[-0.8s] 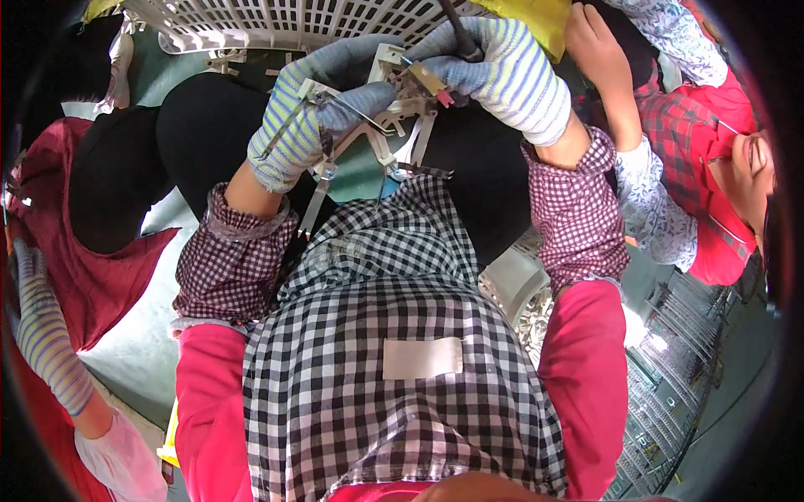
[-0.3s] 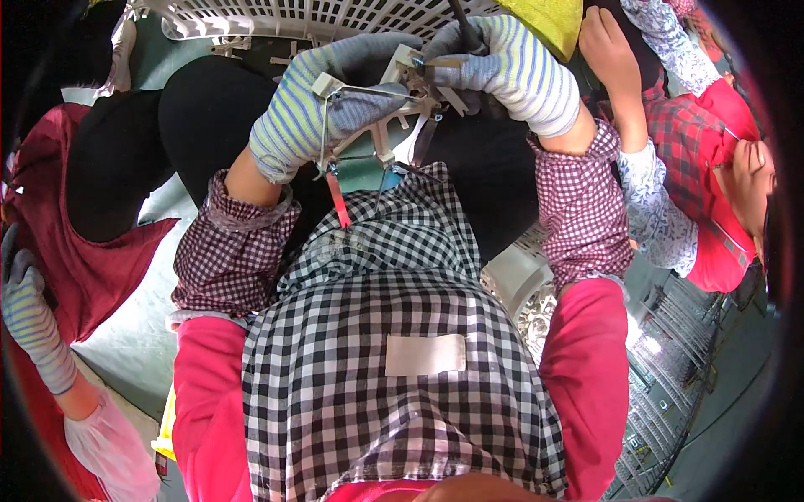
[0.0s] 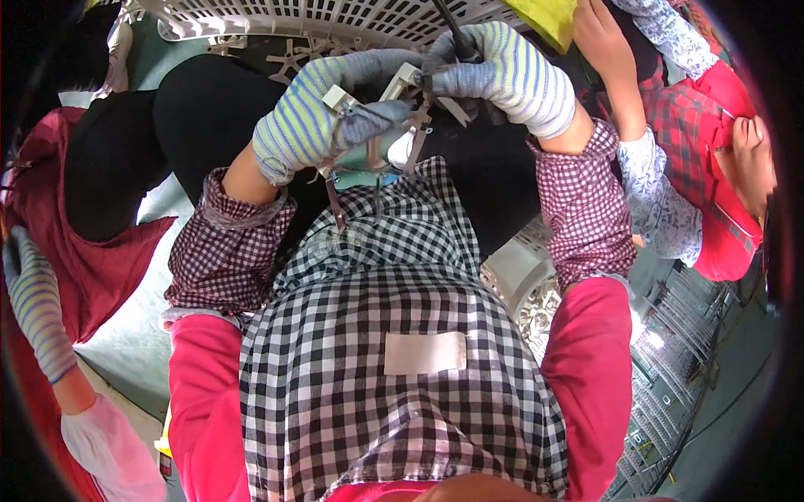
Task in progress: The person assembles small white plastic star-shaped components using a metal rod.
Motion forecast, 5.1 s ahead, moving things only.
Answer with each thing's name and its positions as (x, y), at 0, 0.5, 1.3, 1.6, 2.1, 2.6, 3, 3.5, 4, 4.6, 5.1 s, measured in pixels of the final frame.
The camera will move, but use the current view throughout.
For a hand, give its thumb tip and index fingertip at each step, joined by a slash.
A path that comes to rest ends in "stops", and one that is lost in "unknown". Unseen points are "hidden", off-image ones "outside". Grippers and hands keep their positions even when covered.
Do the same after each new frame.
white plastic star component with metal clips: (374, 123) (402, 164) (380, 166) (383, 154) (361, 162) (366, 178) (365, 187) (371, 209) (372, 211) (364, 208) (367, 217)
long metal rod screwdriver with dark handle: (455, 29) (464, 56) (442, 53) (508, 74) (504, 181) (508, 182) (505, 184) (502, 185) (509, 179) (495, 175) (492, 185)
left hand: (409, 117)/(414, 64) (378, 158)/(417, 85) (405, 127)/(420, 98) (402, 104)/(418, 87) (370, 113)/(383, 97) (376, 131)/(387, 116) (373, 145)/(382, 131) (379, 169)/(388, 155) (381, 171)/(395, 158) (376, 170)/(385, 157) (375, 183)/(390, 169)
right hand: (432, 85)/(429, 82) (442, 113)/(435, 98) (422, 115)/(426, 105) (495, 95)/(471, 51) (551, 229)/(557, 193) (564, 226)/(567, 191) (575, 228)/(565, 197) (564, 209)/(555, 178) (580, 205)/(565, 178) (563, 195)/(547, 162) (546, 214)/(537, 194)

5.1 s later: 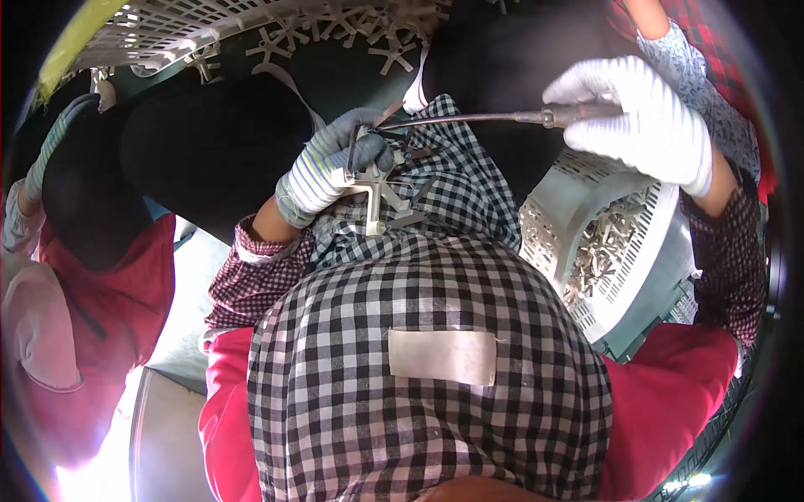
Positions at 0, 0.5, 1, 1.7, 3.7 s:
white plastic star component with metal clips: (376, 182) (380, 191) (381, 194) (393, 197) (403, 164)
long metal rod screwdriver with dark handle: (515, 117) (512, 115) (515, 133) (510, 124) (602, 105)
left hand: (374, 142)/(392, 122) (393, 154)/(399, 110) (397, 159)/(408, 132) (415, 170)/(419, 150) (412, 126)/(415, 90)
right hand: (589, 144)/(573, 120) (598, 136)/(540, 99) (566, 154)/(537, 123) (582, 144)/(535, 94) (548, 158)/(539, 147)

